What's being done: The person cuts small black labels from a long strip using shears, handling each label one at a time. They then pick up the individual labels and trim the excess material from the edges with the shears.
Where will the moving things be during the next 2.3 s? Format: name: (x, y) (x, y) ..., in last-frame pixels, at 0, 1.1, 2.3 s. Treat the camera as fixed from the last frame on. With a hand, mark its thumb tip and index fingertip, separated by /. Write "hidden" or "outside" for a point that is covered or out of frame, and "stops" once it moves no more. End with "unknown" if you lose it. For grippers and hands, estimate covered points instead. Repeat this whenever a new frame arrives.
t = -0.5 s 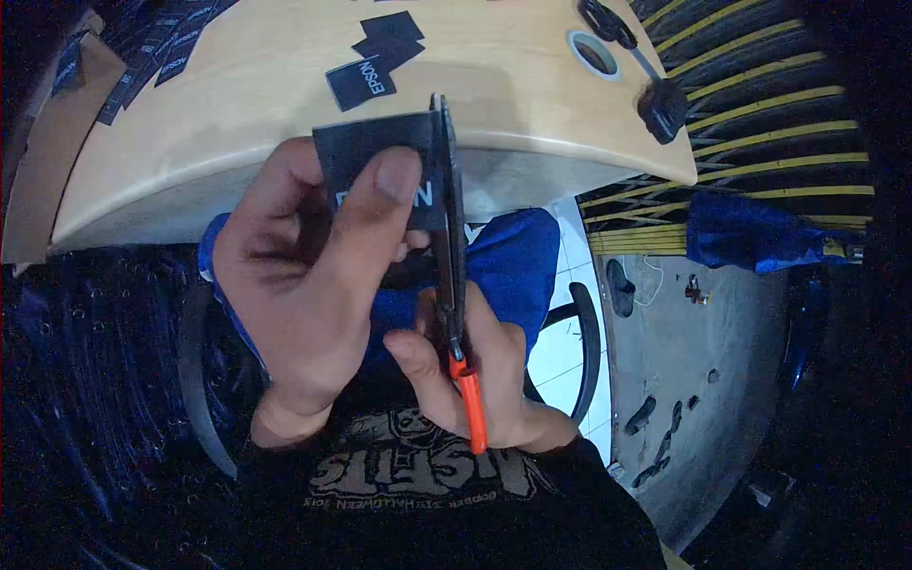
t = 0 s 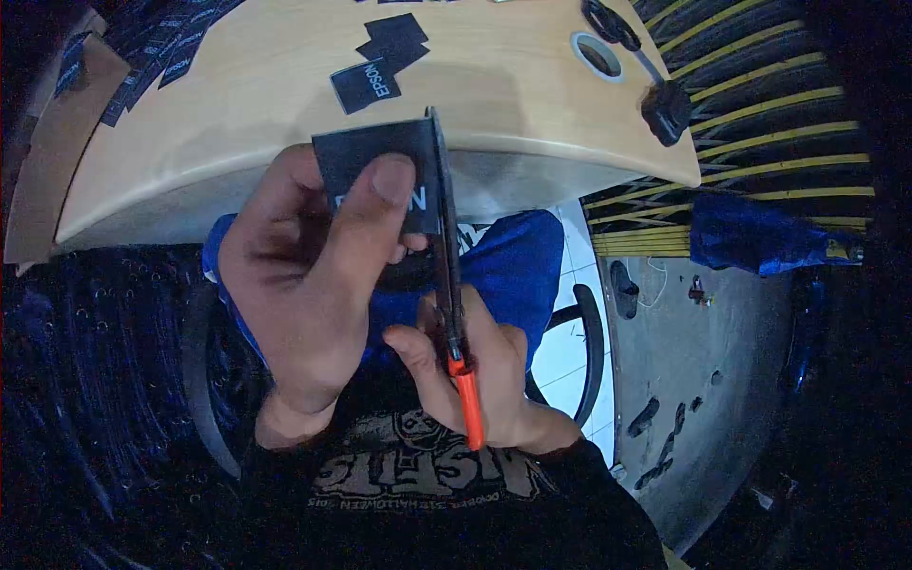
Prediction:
red-handled shears: (453, 311) (675, 303) (401, 278)
small black Epson label: (373, 174) (379, 186) (367, 235)
left hand: (385, 157)/(387, 167) (379, 199)/(388, 177) (387, 239)/(388, 219)
right hand: (385, 338)/(428, 313) (685, 327)/(627, 241) (528, 302)/(564, 177)

